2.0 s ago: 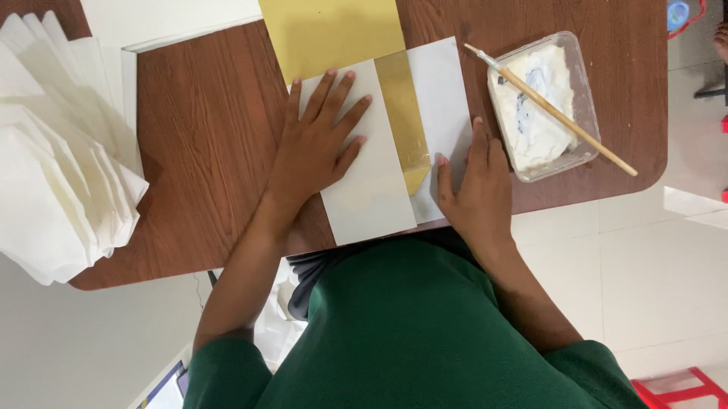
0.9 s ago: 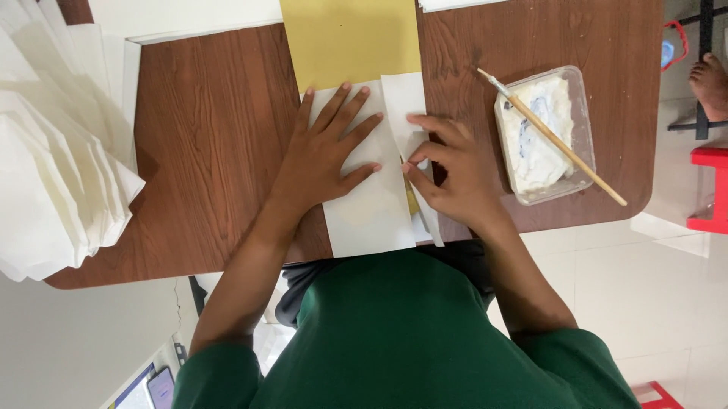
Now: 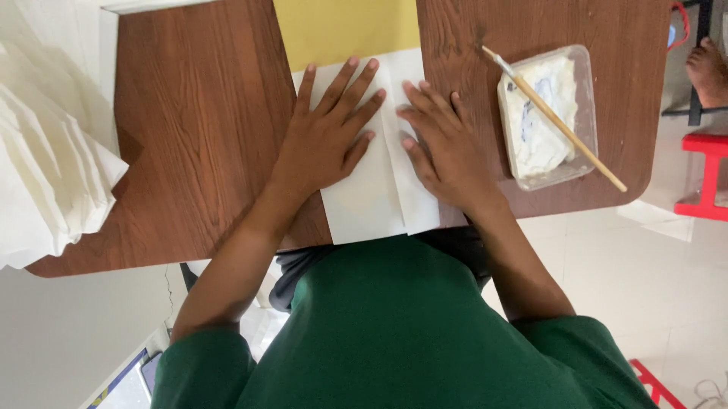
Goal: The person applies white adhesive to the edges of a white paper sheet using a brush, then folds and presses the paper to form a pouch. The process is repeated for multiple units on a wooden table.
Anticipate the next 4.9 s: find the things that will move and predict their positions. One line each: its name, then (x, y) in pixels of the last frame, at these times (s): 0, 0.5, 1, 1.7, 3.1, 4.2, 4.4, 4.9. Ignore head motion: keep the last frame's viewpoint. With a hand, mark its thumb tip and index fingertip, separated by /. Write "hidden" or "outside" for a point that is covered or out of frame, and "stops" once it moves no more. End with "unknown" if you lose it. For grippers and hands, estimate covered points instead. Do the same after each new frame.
white paper sheet: (369, 148) (371, 146) (369, 152) (372, 155) (391, 156) (427, 132) stops
wooden glue brush: (554, 118) (554, 118) (554, 118) (554, 118) (554, 118) (691, 184) (698, 212) (673, 241)
clear plastic tub of white glue: (547, 118) (547, 118) (547, 118) (547, 118) (547, 118) (556, 115) (574, 129) (557, 130)
left hand: (373, 128)/(385, 91) (386, 138)/(384, 91) (352, 110)/(373, 99) (350, 109)/(379, 102) (376, 132)/(380, 104) (496, 129)/(530, 103) (526, 163)/(551, 133) (531, 171)/(549, 86)
right hand: (405, 139)/(398, 113) (396, 231)/(390, 186) (393, 128)/(400, 84) (389, 251)/(375, 203) (501, 166)/(503, 157) (718, 193)/(691, 181) (702, 202)/(679, 191) (634, 186)/(619, 177)

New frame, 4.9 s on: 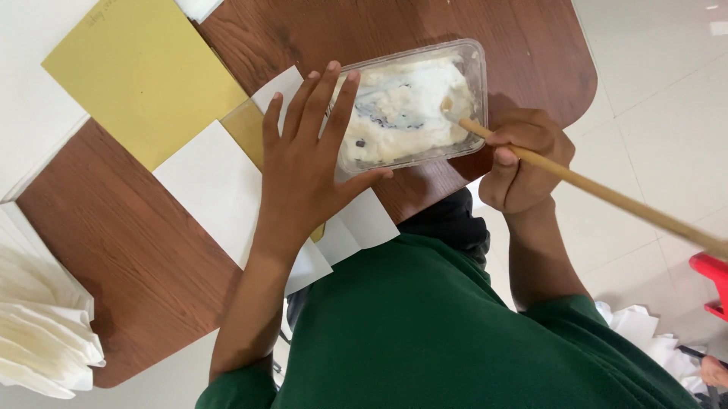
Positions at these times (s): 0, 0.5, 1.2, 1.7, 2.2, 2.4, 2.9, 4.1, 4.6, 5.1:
white paper sheet: (256, 187) (256, 187) (256, 187) (263, 201) (255, 209) stops
wooden glue brush: (591, 187) (581, 134) (574, 113) (424, 271) (383, 289) (375, 197) (401, 270) (377, 267) (384, 277) (364, 205)
left hand: (400, 167)/(353, 79) (403, 171)/(353, 76) (320, 198)/(280, 133) (286, 232)/(250, 198) (274, 243)/(247, 201) (281, 244)/(248, 202) (263, 244)/(246, 201) (266, 241)/(249, 199) (264, 243)/(243, 201) (269, 242)/(249, 199)
right hand: (506, 145)/(497, 134) (529, 123)/(506, 106) (551, 111)/(534, 119) (324, 263)/(338, 251) (313, 276)/(300, 264) (306, 241)/(311, 243) (310, 260)/(339, 248) (310, 285)/(321, 277) (310, 279)/(351, 271) (298, 241)/(311, 246)

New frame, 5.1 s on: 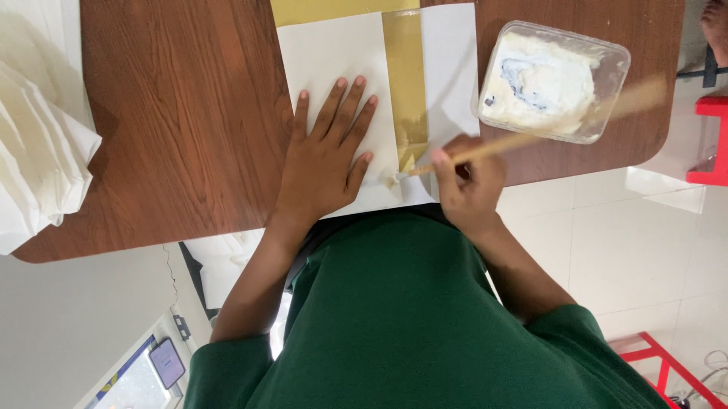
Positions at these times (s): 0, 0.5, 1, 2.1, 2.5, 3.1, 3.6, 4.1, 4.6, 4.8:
wooden glue brush: (523, 139) (521, 262) (489, 261) (540, 246) (529, 180) outside (724, 145) (675, 189) (680, 208) outside
left hand: (372, 151)/(380, 98) (375, 149)/(377, 98) (375, 150)/(377, 98) (375, 152)/(375, 100) (377, 152)/(381, 100) (402, 127)/(383, 105) (501, 147)/(557, 30) (508, 140)/(566, 48) (516, 136)/(560, 57) (513, 137)/(561, 49)
right hand: (437, 149)/(437, 163) (448, 230)/(448, 215) (412, 226)/(424, 218) (448, 209)/(442, 204) (425, 186)/(447, 199) (683, 46)/(679, 54) (680, 98)/(646, 91) (625, 127)/(603, 125) (636, 130)/(612, 132) (654, 129)/(623, 126)

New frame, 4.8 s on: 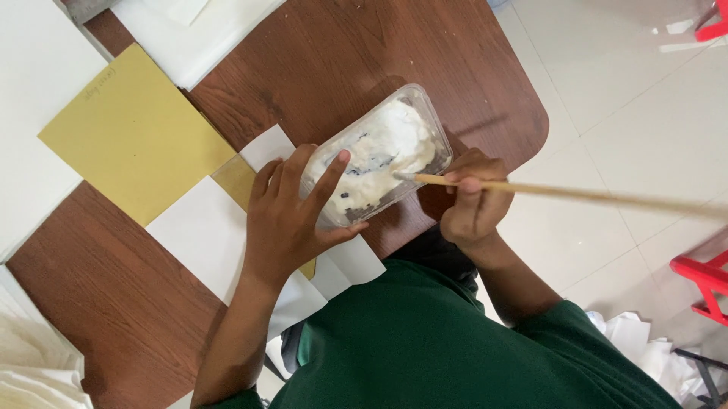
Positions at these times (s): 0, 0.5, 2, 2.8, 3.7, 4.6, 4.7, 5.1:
white paper sheet: (250, 232) (250, 232) (257, 249) stops
wooden glue brush: (563, 195) (569, 172) (342, 328) (344, 292) (321, 219) (247, 189) (234, 187) (305, 231)
clear plastic tub of white glue: (377, 157) (375, 152) (350, 175) stops
left hand: (372, 219)/(344, 153) (370, 216)/(343, 149) (263, 291)/(205, 245) (272, 304)/(207, 243) (277, 300)/(215, 244) stops
right hand: (469, 180)/(451, 178) (481, 159)/(460, 164) (272, 304)/(278, 291) (269, 278)/(288, 260) (253, 250)/(270, 235) (234, 246)/(257, 237) (223, 245)/(247, 234) (241, 246)/(254, 239)

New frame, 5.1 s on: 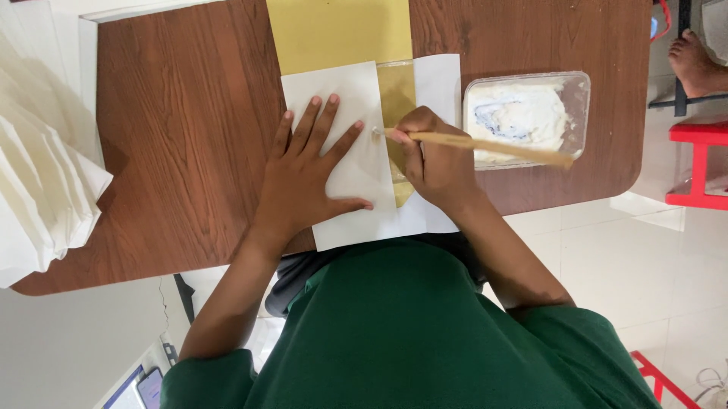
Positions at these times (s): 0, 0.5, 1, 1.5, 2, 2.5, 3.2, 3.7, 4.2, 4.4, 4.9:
wooden glue brush: (472, 144) (447, 216) (515, 103) (466, 71) (466, 194) (471, 44) (495, 175) (450, 49) (462, 149) (455, 175) (550, 164)
left hand: (379, 205)/(363, 120) (379, 206)/(362, 121) (378, 206)/(361, 122) (378, 208)/(361, 123) (378, 206)/(361, 122) (377, 207)/(361, 122) (378, 206)/(362, 122) (373, 165)/(351, 106) (378, 180)/(354, 105) (380, 183)/(355, 105) (372, 177)/(360, 131)
right hand: (402, 130)/(402, 134) (399, 170)/(406, 164) (424, 131)/(423, 142) (393, 87)/(399, 91) (406, 160)/(399, 159) (396, 70)/(397, 76) (417, 160)/(411, 155) (401, 68)/(400, 76) (399, 110)/(392, 102) (394, 141)/(393, 139) (507, 147)/(506, 150)

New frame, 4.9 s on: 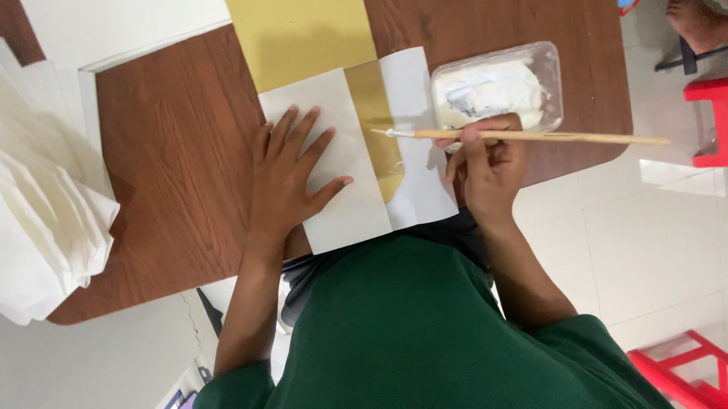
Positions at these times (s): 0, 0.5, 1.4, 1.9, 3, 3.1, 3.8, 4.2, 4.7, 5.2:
white paper sheet: (364, 150) (371, 147) (371, 147) (371, 147) (346, 161) (347, 162) (340, 163) stops
wooden glue brush: (519, 135) (500, 158) (512, 106) (506, 96) stops
left hand: (352, 175)/(333, 133) (423, 135)/(424, 140) (471, 42)/(478, 50) (347, 89)/(344, 71) (340, 189)/(330, 107) (336, 186)/(329, 108) (348, 177)/(332, 100) stops
right hand: (470, 125)/(472, 129) (464, 146)/(463, 147) (580, 129)/(576, 132) (566, 179)/(550, 185) (378, 170)/(402, 139) (375, 166)/(396, 143) (358, 171)/(367, 171) (357, 173)/(362, 173) (367, 166)/(373, 170) (364, 169)/(371, 173)

